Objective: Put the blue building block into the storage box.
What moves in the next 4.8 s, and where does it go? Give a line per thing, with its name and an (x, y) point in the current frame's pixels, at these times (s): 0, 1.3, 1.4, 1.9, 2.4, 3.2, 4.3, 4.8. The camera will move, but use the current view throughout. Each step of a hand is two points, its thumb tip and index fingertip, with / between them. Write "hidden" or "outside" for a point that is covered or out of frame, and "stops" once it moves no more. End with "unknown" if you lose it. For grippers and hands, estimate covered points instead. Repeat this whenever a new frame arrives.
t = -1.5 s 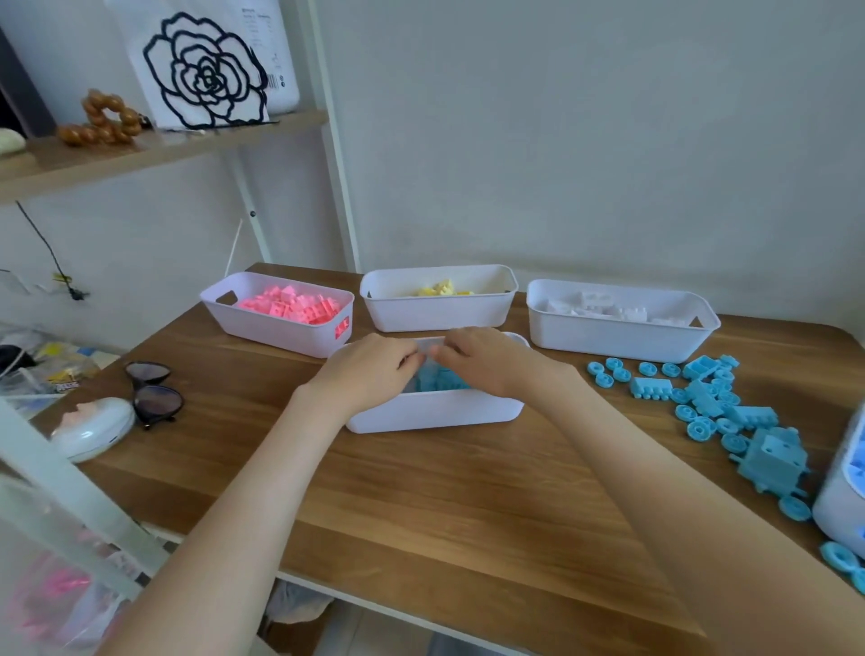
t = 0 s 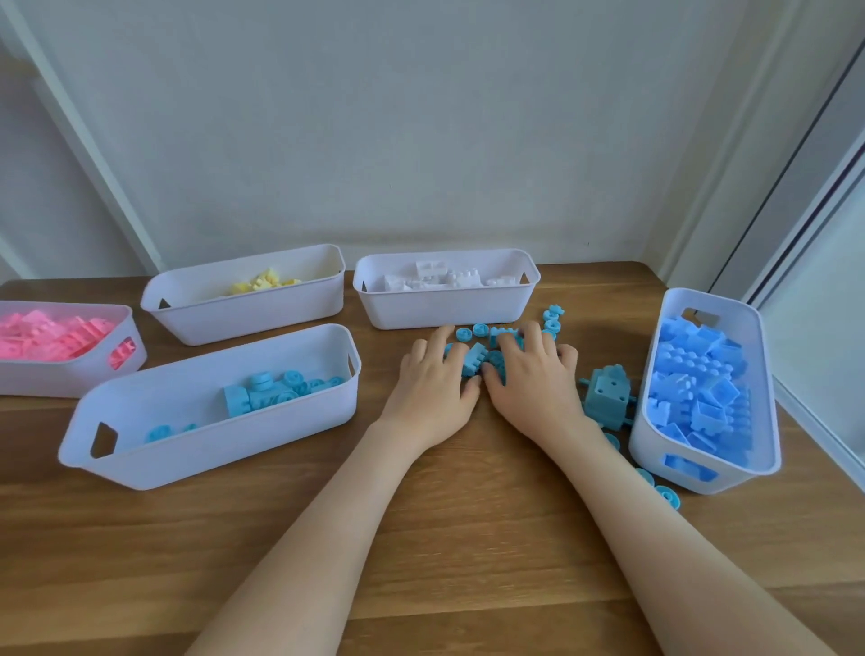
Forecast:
handful of small teal blocks and wheels: (470, 357) (461, 360) (462, 359) (455, 363) (291, 320) (214, 405) hidden hidden
handful of teal blocks: hidden (491, 362) (493, 364) (500, 345) (391, 318) (249, 392) stops
left hand: (477, 371)/(468, 340) (466, 360)/(451, 363) (461, 356)/(446, 356) (452, 347)/(439, 349) (304, 293)/(290, 316) (222, 359)/(223, 381) (558, 432)/(544, 367) (556, 439)/(543, 405)
right hand: (485, 355)/(499, 329) (486, 360)/(494, 353) (487, 353)/(491, 339) (483, 338)/(486, 329) (369, 316)/(367, 315) (194, 362)/(265, 385) (563, 483)/(561, 420) (572, 475)/(575, 427)

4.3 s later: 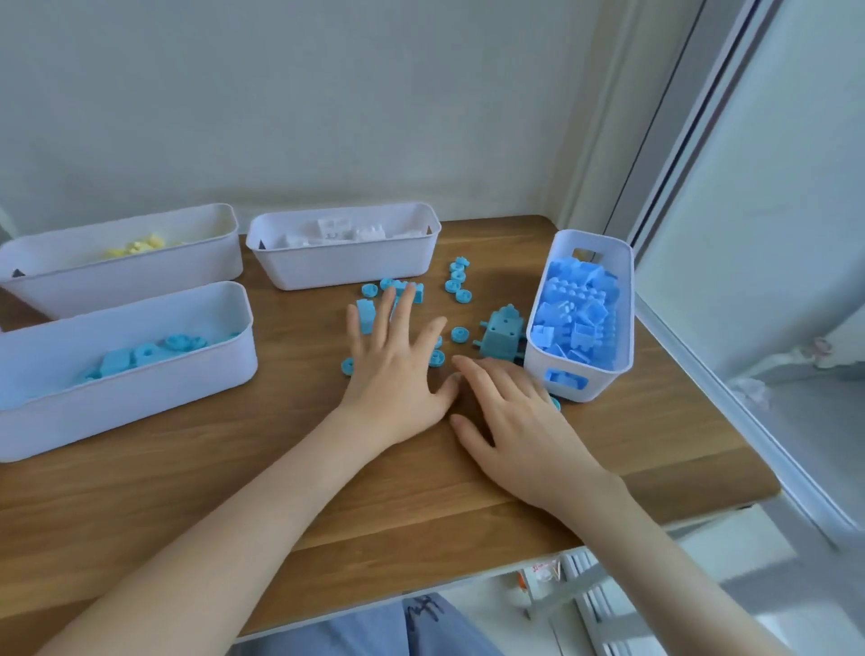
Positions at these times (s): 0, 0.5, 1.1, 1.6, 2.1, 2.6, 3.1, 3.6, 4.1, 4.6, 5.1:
long teal studded brick: (409, 291) (409, 291) (409, 291) (409, 291) (409, 291) (409, 291) (393, 289) (377, 287) (374, 298) (371, 310) hidden
left hand: (456, 370)/(443, 312) (452, 376)/(443, 348) (451, 371)/(424, 401) (315, 322)/(326, 305) (374, 358)/(360, 364) (56, 251)/(40, 288) (125, 292)/(130, 307) (365, 328)/(364, 281) (364, 325)/(360, 290) (347, 321)/(345, 320) (352, 314)/(354, 285)
right hand: (455, 413)/(454, 357) (465, 405)/(467, 362) (491, 396)/(514, 365) (468, 366)/(483, 371) (394, 374)/(400, 369) (147, 217)/(177, 262) (268, 252)/(252, 256) (369, 294)/(370, 259) (375, 298)/(359, 277) (360, 311)/(351, 284) (359, 317)/(350, 304)

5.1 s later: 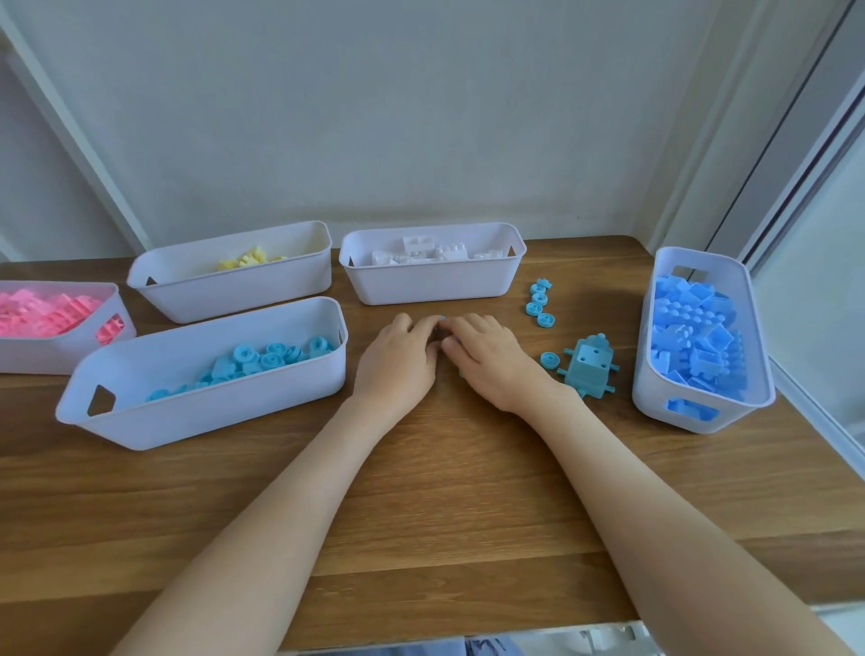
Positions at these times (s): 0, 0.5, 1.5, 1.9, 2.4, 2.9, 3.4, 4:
large teal block with axles: (589, 367) (589, 367) (589, 367) (589, 367) (589, 367) (589, 367) (573, 352) (563, 353)
handful of teal bricks and wheels: hidden hidden (410, 336) (264, 307) (216, 339) (235, 362) stops
left hand: (435, 333)/(438, 304) (432, 337)/(423, 334) (426, 323)/(411, 331) (275, 281)/(254, 300) (224, 337)/(209, 326) (463, 358)/(412, 250) (551, 363)/(539, 356) (535, 355)/(513, 349)
right hand: (444, 337)/(433, 323) (460, 334)/(470, 329) (442, 325)/(454, 327) (320, 260)/(334, 273) (255, 318)/(244, 331) (525, 343)/(512, 315) (564, 358)/(566, 315) (553, 357)/(565, 314)

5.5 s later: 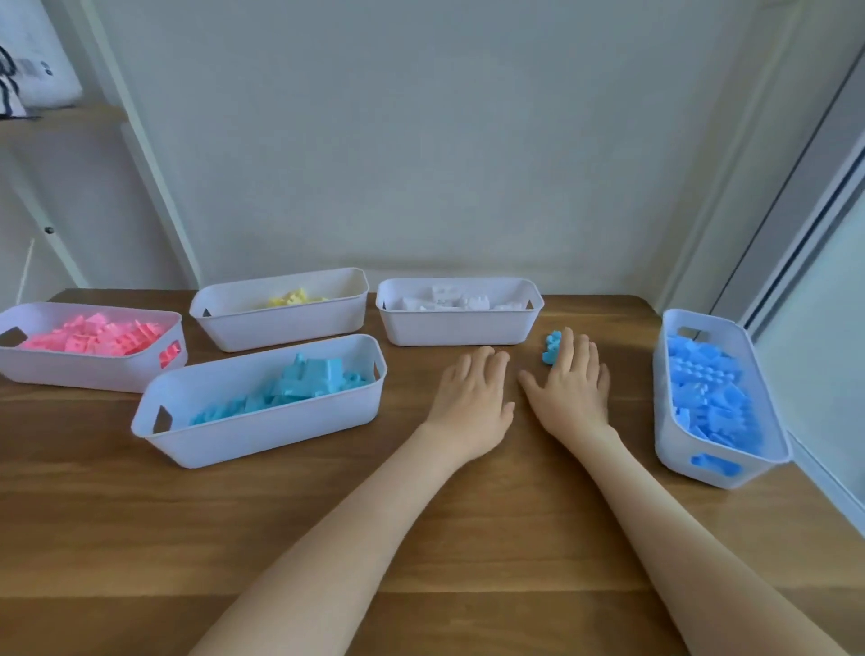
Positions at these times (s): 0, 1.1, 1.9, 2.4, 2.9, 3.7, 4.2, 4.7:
white storage box with teal blocks: (262, 400) (262, 400) (262, 400) (262, 400) (262, 400) (289, 396) (459, 374) (415, 363)
left hand: (513, 396)/(503, 350) (488, 384)/(479, 368) (297, 374)/(293, 354) (302, 378)/(304, 347) (394, 376)/(420, 371) (243, 434)/(250, 393) (357, 417)/(364, 361) (240, 414)/(243, 379)
right hand: (527, 369)/(574, 329) (523, 372)/(520, 371) (291, 315)/(305, 322) (351, 339)/(322, 342) (489, 378)/(504, 369) (268, 419)/(271, 391) (430, 386)/(422, 370) (300, 382)/(279, 340)

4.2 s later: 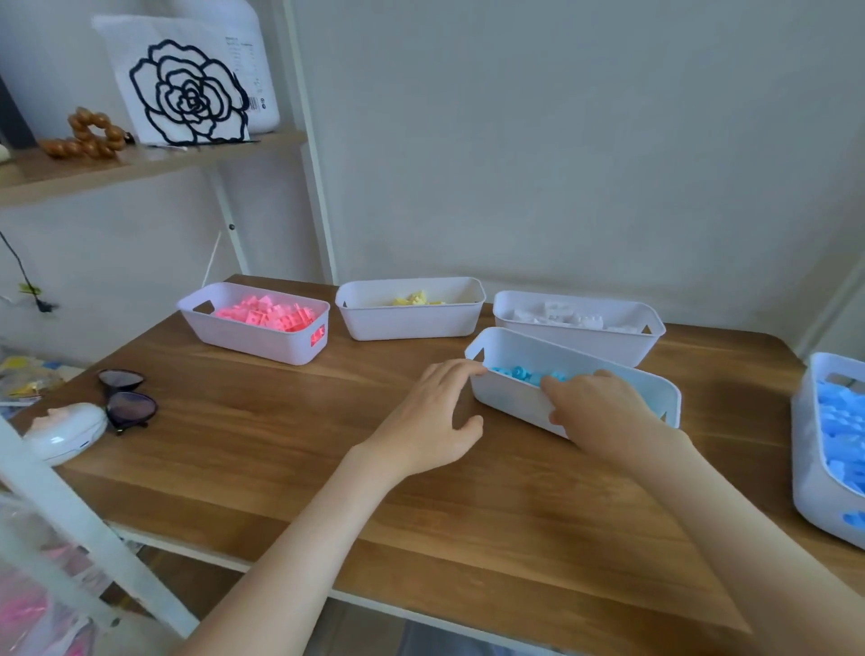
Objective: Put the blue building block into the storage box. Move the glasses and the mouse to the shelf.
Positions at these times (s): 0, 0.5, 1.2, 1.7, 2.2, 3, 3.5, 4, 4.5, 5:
white storage box with teal blocks: (570, 388) (508, 368) stops
dark-framed glasses: (126, 399) (126, 399) (126, 399) (142, 404) (209, 389) (50, 153) outside (19, 150) outside outside
left hand: (481, 411)/(491, 362) (385, 391)/(386, 363) (158, 442)/(91, 406) (138, 416)/(130, 406) (176, 376)/(204, 387) outside outside outside outside outside
right hand: (548, 394)/(539, 378) (443, 371)/(427, 332) (147, 396)/(161, 390) (133, 396)/(151, 405) (197, 376)/(204, 384) (35, 126)/(25, 145) outside (39, 106)/(44, 150) (37, 139)/(18, 139) (67, 365)/(20, 350)

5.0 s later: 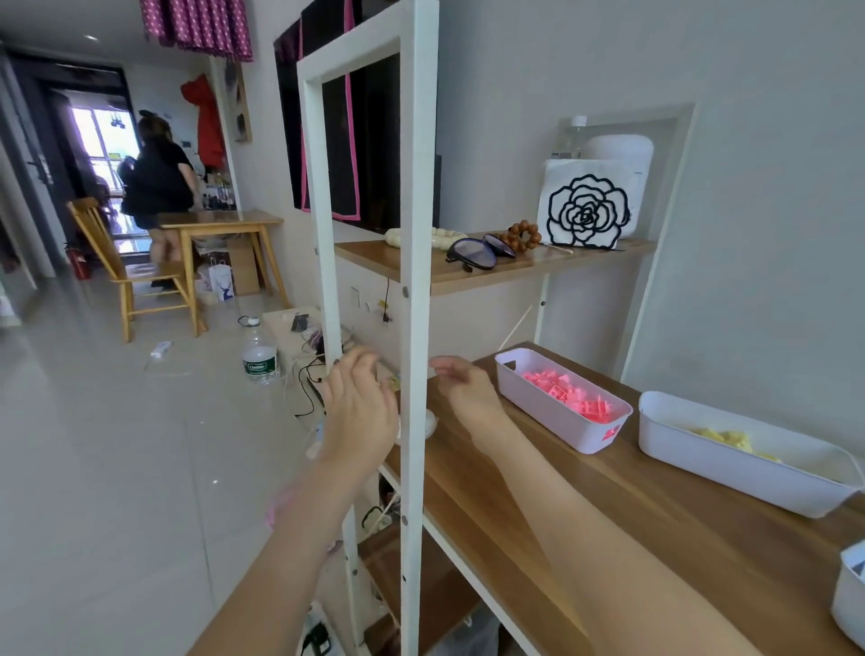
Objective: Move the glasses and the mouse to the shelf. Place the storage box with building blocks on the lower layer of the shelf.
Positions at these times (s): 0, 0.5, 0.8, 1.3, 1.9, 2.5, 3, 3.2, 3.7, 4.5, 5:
white storage box with pink blocks: (562, 399) (562, 399) (562, 399) (562, 399) (562, 399) (562, 399) (562, 399) (562, 399) (569, 416) (586, 503) (554, 510)
white and pink computer mouse: (427, 423) (438, 432) (444, 437) (504, 381) (595, 297) (571, 233) (556, 236) stops
left hand: (383, 382)/(375, 361) (392, 407)/(396, 399) (394, 442)/(392, 440) (513, 453)/(507, 454) (535, 320)/(544, 327) (545, 246)/(551, 241) (562, 280)/(566, 279) (551, 342)/(552, 345) (547, 440)/(545, 451) (590, 503)/(573, 541) (518, 504)/(521, 513)
right hand: (448, 385)/(428, 365) (418, 427)/(425, 402) (443, 452)/(455, 423) (502, 472)/(508, 457) (589, 295)/(603, 291) (561, 238)/(588, 232) (582, 277)/(598, 257) (569, 371)/(577, 356) (582, 448)/(575, 434) (629, 501)/(624, 463) (583, 502)/(576, 530)

